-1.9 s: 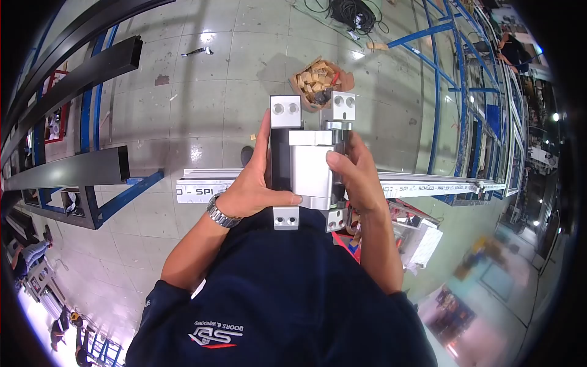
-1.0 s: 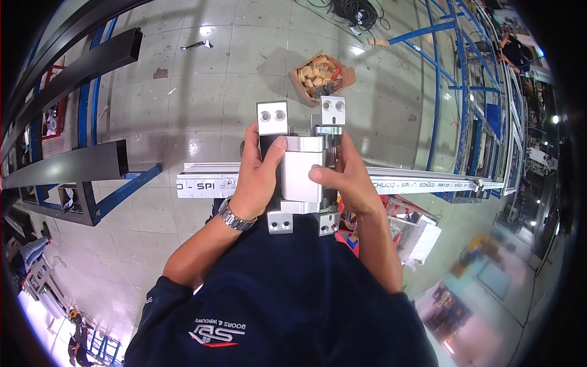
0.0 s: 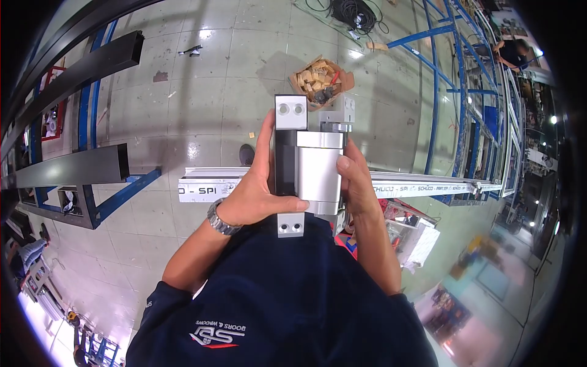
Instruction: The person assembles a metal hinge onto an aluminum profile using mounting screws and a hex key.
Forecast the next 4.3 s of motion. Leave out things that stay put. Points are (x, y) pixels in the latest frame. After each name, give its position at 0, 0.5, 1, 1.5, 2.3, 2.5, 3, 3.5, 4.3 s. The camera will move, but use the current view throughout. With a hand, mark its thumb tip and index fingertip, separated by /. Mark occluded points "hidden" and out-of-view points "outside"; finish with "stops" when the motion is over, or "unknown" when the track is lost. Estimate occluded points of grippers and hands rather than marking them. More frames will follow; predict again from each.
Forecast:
silver metal hinge: (316, 171) (313, 171) (313, 170) (314, 170) (309, 162) (304, 166) (294, 156) (289, 191) (303, 176)
black plastic hinge cover: (285, 165) (279, 174) (277, 175) (283, 170) (286, 142) (289, 137) (271, 155) (271, 177) hidden
left hand: (307, 204)/(273, 114) (302, 209)/(300, 145) (298, 205)/(300, 146) (305, 196)/(293, 122) (298, 148)/(278, 116) (302, 142)/(285, 111) (281, 119)/(293, 123) (299, 150)/(308, 167) (280, 181)/(270, 165)
right hand: (336, 158)/(328, 127) (332, 167)/(337, 131) (332, 157)/(326, 139) (320, 161)/(328, 141) (305, 155)/(323, 138) (306, 155)/(318, 134) (315, 155)/(318, 123) (330, 138)/(321, 147) (346, 150)/(333, 164)

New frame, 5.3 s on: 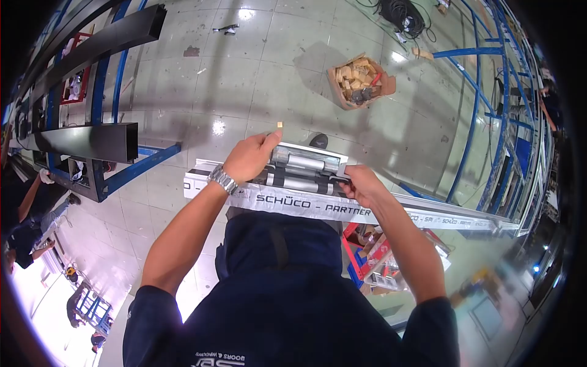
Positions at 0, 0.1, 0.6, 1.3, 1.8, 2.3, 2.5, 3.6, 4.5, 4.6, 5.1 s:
silver metal hinge: (307, 170) (304, 170) (303, 168) (303, 167) (298, 167) (298, 172) (295, 169) (290, 168) (289, 165) (290, 165) (288, 158)
left hand: (278, 132)/(268, 149) (278, 135)/(265, 150) (277, 143)/(271, 140) (278, 146)/(272, 144) (286, 169)/(279, 152) (286, 175)/(282, 158) (286, 178)/(284, 165) (281, 179)/(280, 172) (285, 170)/(276, 164) (286, 172)/(278, 166) (285, 150)/(276, 146)
right hand: (340, 168)/(338, 176) (338, 170)/(337, 178) (341, 174)/(337, 181) (327, 182)/(329, 169) (325, 187)/(332, 170) (323, 193)/(332, 173) (317, 192)/(321, 175) (304, 189)/(310, 172) (305, 185)/(304, 164) (307, 187)/(306, 166) (306, 173)/(303, 153)

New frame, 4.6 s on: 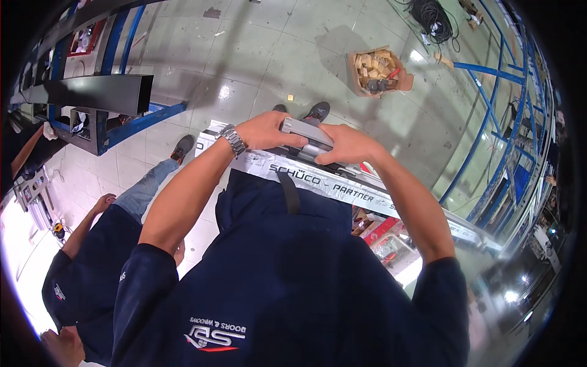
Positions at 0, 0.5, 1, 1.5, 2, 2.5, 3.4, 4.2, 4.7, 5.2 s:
silver metal hinge: (308, 139) (310, 132) (316, 152) (308, 157) (308, 159) (310, 159) (372, 144) (386, 148) (386, 150) (385, 145)
black plastic hinge cover: hidden hidden (300, 163) (289, 169) (286, 169) (284, 172) (283, 131) (319, 155) (327, 159) (335, 165)
left hand: (304, 145)/(296, 138) (310, 124)/(299, 118) (298, 125)/(283, 99) (290, 128)/(276, 106) (302, 147)/(271, 113) (303, 147)/(270, 120) (254, 110)/(244, 85) (293, 156)/(311, 153) (310, 157)/(323, 153) (318, 183)/(329, 163)
right hand: (322, 163)/(322, 143) (325, 150)/(323, 130) (324, 169)/(312, 148) (315, 171)/(306, 151) (316, 168)/(299, 150) (316, 168)/(297, 151) (388, 156)/(353, 137) (404, 158)/(372, 143) stops

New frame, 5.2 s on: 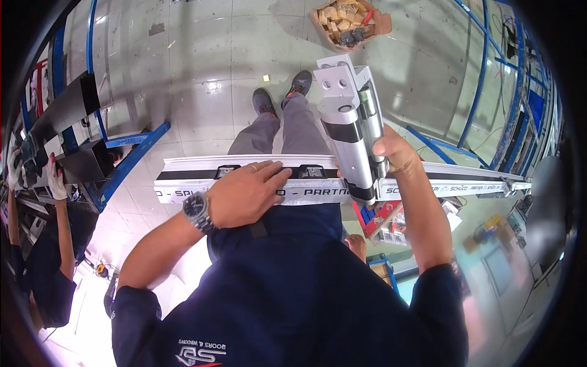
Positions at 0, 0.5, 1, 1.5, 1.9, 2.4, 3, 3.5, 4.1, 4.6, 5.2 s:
silver metal hinge: (351, 130) (290, 114) (259, 148) (253, 152) (249, 159) (248, 159) (246, 164) (247, 169) (251, 169) (252, 165) (251, 160)
black plastic hinge cover: (293, 172) (264, 168) hidden hidden hidden hidden hidden hidden hidden hidden hidden
left hand: (278, 200)/(288, 171) (251, 192)/(246, 159) (224, 196)/(221, 175) (219, 199)/(221, 178) (218, 198)/(217, 178) (207, 192)/(191, 161) (220, 184)/(222, 157) (221, 196)/(223, 173) (222, 201)/(218, 172) (241, 147)/(252, 145) (276, 156)/(287, 155)
right hand: (373, 150)/(339, 123) (305, 119)/(292, 112) (275, 154)/(275, 136) (272, 160)/(278, 138) (272, 175)/(278, 148) (273, 180)/(279, 151) (265, 184)/(273, 155) (261, 188)/(271, 157) (261, 190)/(277, 160) (264, 193)/(277, 158) (263, 193)/(284, 162)

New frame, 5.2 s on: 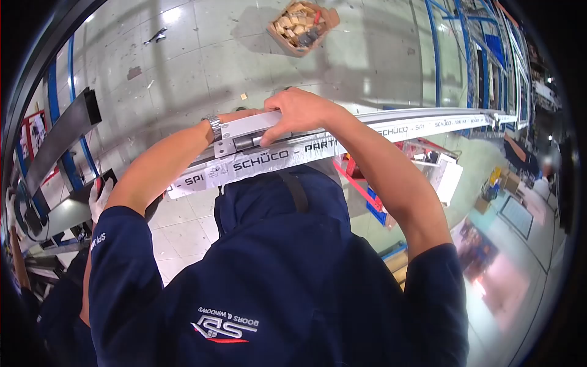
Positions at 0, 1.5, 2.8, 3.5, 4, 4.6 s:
silver metal hinge: (249, 131) (267, 147) (273, 150) stops
left hand: (271, 127)/(280, 128) (280, 123)/(294, 123) (240, 141)/(248, 137) (226, 187)/(234, 138) (225, 188)/(236, 140) (224, 187)/(237, 144)
right hand: (268, 145)/(279, 121) (281, 160)/(280, 132) (325, 145)/(302, 124) (322, 148)/(304, 130) (320, 150)/(304, 129) (326, 154)/(303, 128)

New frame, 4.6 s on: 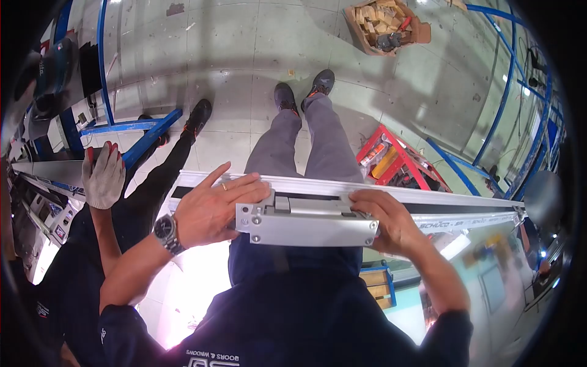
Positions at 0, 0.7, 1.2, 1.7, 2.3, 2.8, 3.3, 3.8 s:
silver metal hinge: (309, 218) (310, 224) (310, 221) (308, 227) (310, 228) (306, 230) (308, 225) (307, 225)
left hand: (238, 232)/(269, 192) (246, 221)/(269, 191) (272, 196)/(259, 191) (350, 196)/(337, 193) (349, 198)/(330, 190) (350, 199)/(327, 193) (352, 200)/(332, 192) (229, 202)/(264, 180)
right hand: (363, 236)/(356, 206) (367, 232)/(360, 214) (367, 231)/(360, 215) (364, 233)/(360, 212) (361, 266)/(360, 223) (351, 251)/(343, 258) (369, 256)/(368, 210) (370, 221)/(362, 203)

